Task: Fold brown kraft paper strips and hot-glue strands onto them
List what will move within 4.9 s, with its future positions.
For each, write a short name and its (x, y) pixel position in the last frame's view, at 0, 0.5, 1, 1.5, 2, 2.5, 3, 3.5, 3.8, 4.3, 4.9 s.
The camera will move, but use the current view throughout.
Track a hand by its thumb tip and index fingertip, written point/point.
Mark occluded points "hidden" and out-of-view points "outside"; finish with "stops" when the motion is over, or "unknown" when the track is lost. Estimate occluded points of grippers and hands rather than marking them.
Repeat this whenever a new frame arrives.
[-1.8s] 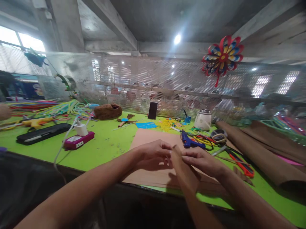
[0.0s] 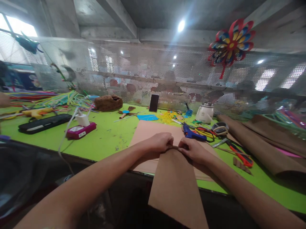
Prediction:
brown kraft paper strip: (176, 183) (177, 182) (175, 184) (176, 182) (187, 183) (178, 184) (177, 184) (179, 182) (174, 181) (178, 183) (185, 184)
left hand: (169, 147)/(171, 147) (164, 146)/(167, 147) (162, 147)/(168, 148) (170, 143)/(168, 147) (175, 144)/(168, 150) (177, 147)/(176, 151) (178, 148)/(177, 151) (175, 147)/(171, 150) (174, 146)/(172, 148) (170, 144)/(169, 147) (177, 147)/(172, 150)
right hand: (179, 149)/(180, 150) (186, 151)/(186, 152) (190, 151)/(189, 155) (186, 151)/(186, 154) (184, 148)/(184, 153) (182, 148)/(178, 148) (180, 147)/(179, 153) (181, 147)/(180, 151) (183, 146)/(183, 151) (182, 148)/(187, 154) (181, 147)/(181, 153)

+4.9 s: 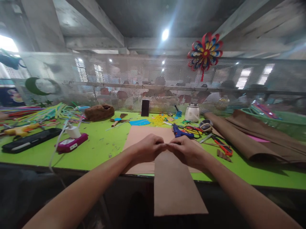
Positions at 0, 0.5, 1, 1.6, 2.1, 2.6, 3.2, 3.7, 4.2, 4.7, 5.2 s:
brown kraft paper strip: (175, 180) (169, 177) (167, 168) (169, 168) (173, 180) (166, 177) (166, 177) stops
left hand: (166, 147)/(162, 151) (164, 147)/(158, 151) (163, 143)/(155, 149) (161, 144)/(156, 148) (162, 145)/(168, 143) (158, 133)/(161, 134) (162, 149)/(161, 149) (162, 149)/(160, 149) (156, 149)/(160, 151) (154, 148)/(157, 149) (153, 150)/(156, 152)
right hand: (169, 147)/(170, 153) (170, 147)/(174, 152) (172, 145)/(176, 149) (171, 143)/(176, 146) (169, 148)/(164, 142) (170, 146)/(167, 149) (164, 151)/(164, 151) (166, 149)/(166, 150) (171, 150)/(170, 151) (173, 149)/(172, 150) (174, 152)/(173, 152)

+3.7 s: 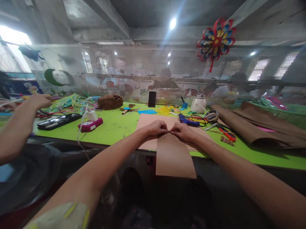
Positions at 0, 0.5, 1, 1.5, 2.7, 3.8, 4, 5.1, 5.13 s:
left hand: (168, 132)/(166, 132) (163, 132)/(166, 134) (161, 131)/(164, 132) (160, 132)/(163, 134) (171, 131)/(169, 134) (167, 134)/(166, 136) (168, 134)/(167, 136) (164, 132)/(164, 132) (164, 132)/(164, 132)
right hand: (171, 132)/(171, 133) (176, 133)/(175, 134) (178, 132)/(177, 133) (179, 134)/(178, 135) (182, 133)/(177, 131) (172, 135)/(172, 138) (171, 135)/(173, 138) (178, 133)/(180, 134) (178, 133)/(180, 134)

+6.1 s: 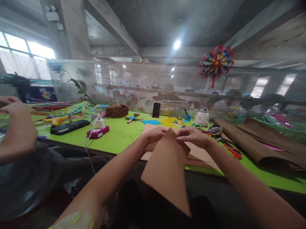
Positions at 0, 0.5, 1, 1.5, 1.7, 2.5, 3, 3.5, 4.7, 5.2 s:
brown kraft paper strip: (168, 169) (177, 166) (177, 166) (177, 165) (177, 165) (175, 164) (175, 164) (174, 165) (178, 164) (179, 165)
left hand: (171, 134)/(173, 136) (173, 145)/(171, 146) (171, 144)/(169, 145) (171, 145)/(170, 146) (171, 147)/(170, 146) (170, 145)/(169, 147) (168, 147)/(168, 148) (179, 142)/(171, 145) (177, 143)/(171, 146) (174, 142)/(166, 145)
right hand: (178, 141)/(177, 141) (173, 146)/(172, 147) (177, 146)/(176, 147) (180, 146)/(180, 148) (182, 146)/(182, 149) (184, 149)/(184, 150) (183, 151)/(183, 152) (185, 149)/(182, 148) (180, 144)/(183, 148) (181, 143)/(187, 148)

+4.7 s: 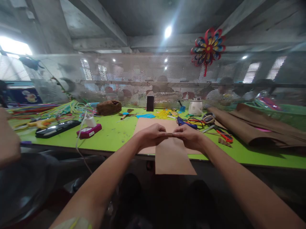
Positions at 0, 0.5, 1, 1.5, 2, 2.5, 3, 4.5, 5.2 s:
brown kraft paper strip: (173, 155) (173, 156) (171, 154) (171, 166) (175, 140) (169, 157) (169, 151) (168, 147) (169, 153)
left hand: (171, 135)/(165, 138) (168, 134)/(160, 138) (165, 133)/(158, 136) (166, 130)/(163, 135) (163, 126)/(166, 128) (168, 136)/(165, 138) (165, 138)/(163, 137) (162, 136)/(160, 137) (158, 137)/(159, 138)
right hand: (173, 136)/(176, 139) (175, 135)/(181, 139) (177, 133)/(182, 136) (175, 135)/(166, 126) (173, 129)/(170, 131) (167, 139)/(169, 141) (167, 137)/(168, 139) (175, 137)/(175, 140) (176, 141)/(175, 141)

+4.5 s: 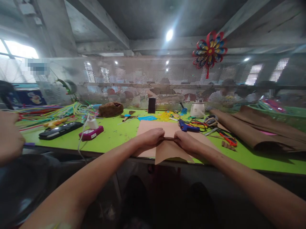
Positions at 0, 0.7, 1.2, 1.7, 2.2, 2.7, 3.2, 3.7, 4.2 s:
brown kraft paper strip: (170, 150) (171, 156) (170, 158) (173, 158) (171, 160) (169, 160) (170, 160) (168, 161) (167, 160)
left hand: (163, 139)/(162, 140) (160, 139)/(161, 140) (160, 141)/(160, 141) (171, 134)/(165, 138) (169, 138)/(166, 142) (169, 139)/(168, 142) (172, 138)/(165, 142) (169, 138)/(166, 142) (166, 137)/(162, 141)
right hand: (177, 140)/(177, 142) (178, 143)/(177, 143) (177, 145)/(178, 144) (180, 141)/(178, 142) (178, 139)/(176, 139) (168, 139)/(170, 143) (172, 139)/(178, 143) (172, 141)/(174, 144) (173, 139)/(179, 144)

